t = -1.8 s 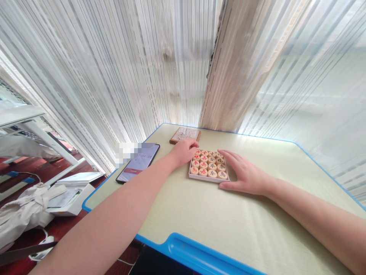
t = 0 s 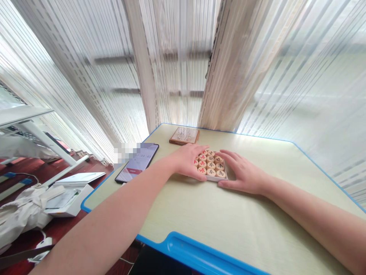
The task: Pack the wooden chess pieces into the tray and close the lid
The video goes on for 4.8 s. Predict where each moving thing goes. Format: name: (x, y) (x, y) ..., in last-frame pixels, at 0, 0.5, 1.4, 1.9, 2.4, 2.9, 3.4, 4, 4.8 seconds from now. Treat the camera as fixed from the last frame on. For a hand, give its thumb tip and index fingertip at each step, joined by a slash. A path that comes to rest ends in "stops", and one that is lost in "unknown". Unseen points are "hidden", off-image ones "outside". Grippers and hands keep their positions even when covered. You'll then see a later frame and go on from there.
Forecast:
left hand: (204, 180)/(210, 147) (204, 180)/(210, 156) (204, 181)/(209, 155) (204, 180)/(209, 155) (211, 174)/(209, 150) (209, 164)/(205, 146) (195, 148)/(199, 147) (193, 145)/(198, 146) (186, 145)/(185, 138)
right hand: (219, 183)/(214, 153) (220, 184)/(210, 158) (220, 183)/(213, 156) (220, 183)/(213, 156) (220, 182)/(213, 156) (220, 183)/(212, 157) (219, 182)/(217, 148) (214, 176)/(216, 141) (218, 174)/(214, 145)

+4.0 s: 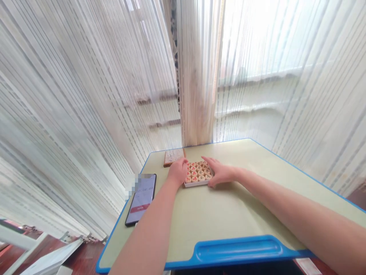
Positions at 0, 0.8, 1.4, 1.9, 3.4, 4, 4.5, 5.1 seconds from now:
printed wooden-look chess box lid: (174, 157) (174, 157) (174, 157) (171, 159) (171, 158) (185, 158) (187, 157) (189, 157)
left hand: (185, 163)/(189, 163) (178, 166)/(175, 160) (180, 162)/(169, 161) (181, 163)/(168, 160) (183, 162)/(171, 156) (191, 167)/(185, 157) (193, 167)/(187, 158) (194, 168)/(188, 157)
right hand: (210, 183)/(201, 155) (212, 180)/(201, 158) (211, 180)/(201, 160) (211, 179)/(199, 160) (210, 180)/(200, 163) stops

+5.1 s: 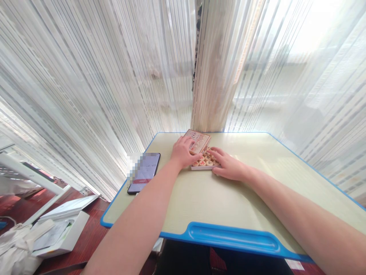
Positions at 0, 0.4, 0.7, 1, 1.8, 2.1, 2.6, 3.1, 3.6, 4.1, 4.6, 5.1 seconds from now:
printed wooden-look chess box lid: (196, 142) (201, 146) (200, 147) (201, 146) (204, 145) (206, 150) (205, 149) (202, 150) (203, 147) (204, 139) (206, 142) (201, 133)
left hand: (200, 154)/(195, 142) (201, 156)/(198, 146) (201, 158)/(200, 149) (201, 156)/(199, 146) (201, 156)/(200, 145) (204, 163)/(204, 150) (208, 162)/(202, 148) (199, 142)/(193, 146) (198, 143)/(193, 138) (195, 145)/(197, 139) (202, 150)/(202, 145) (195, 141)/(196, 136)
right hand: (214, 168)/(206, 151) (214, 161)/(215, 135) (213, 160)/(207, 147) (215, 153)/(211, 142) (222, 152)/(215, 150) (221, 143)/(217, 141) (216, 148)/(217, 143) (209, 161)/(207, 151) (218, 152)/(213, 149) (219, 147)/(217, 142) (219, 145)/(217, 141) (213, 152)/(211, 146)

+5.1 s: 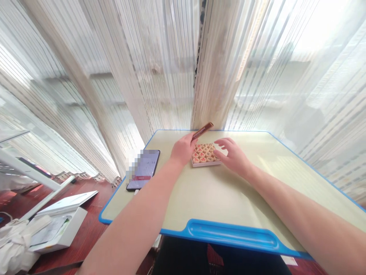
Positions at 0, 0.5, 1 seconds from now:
right hand: (214, 150)/(213, 144) (211, 158)/(211, 161) (215, 148)/(215, 154)

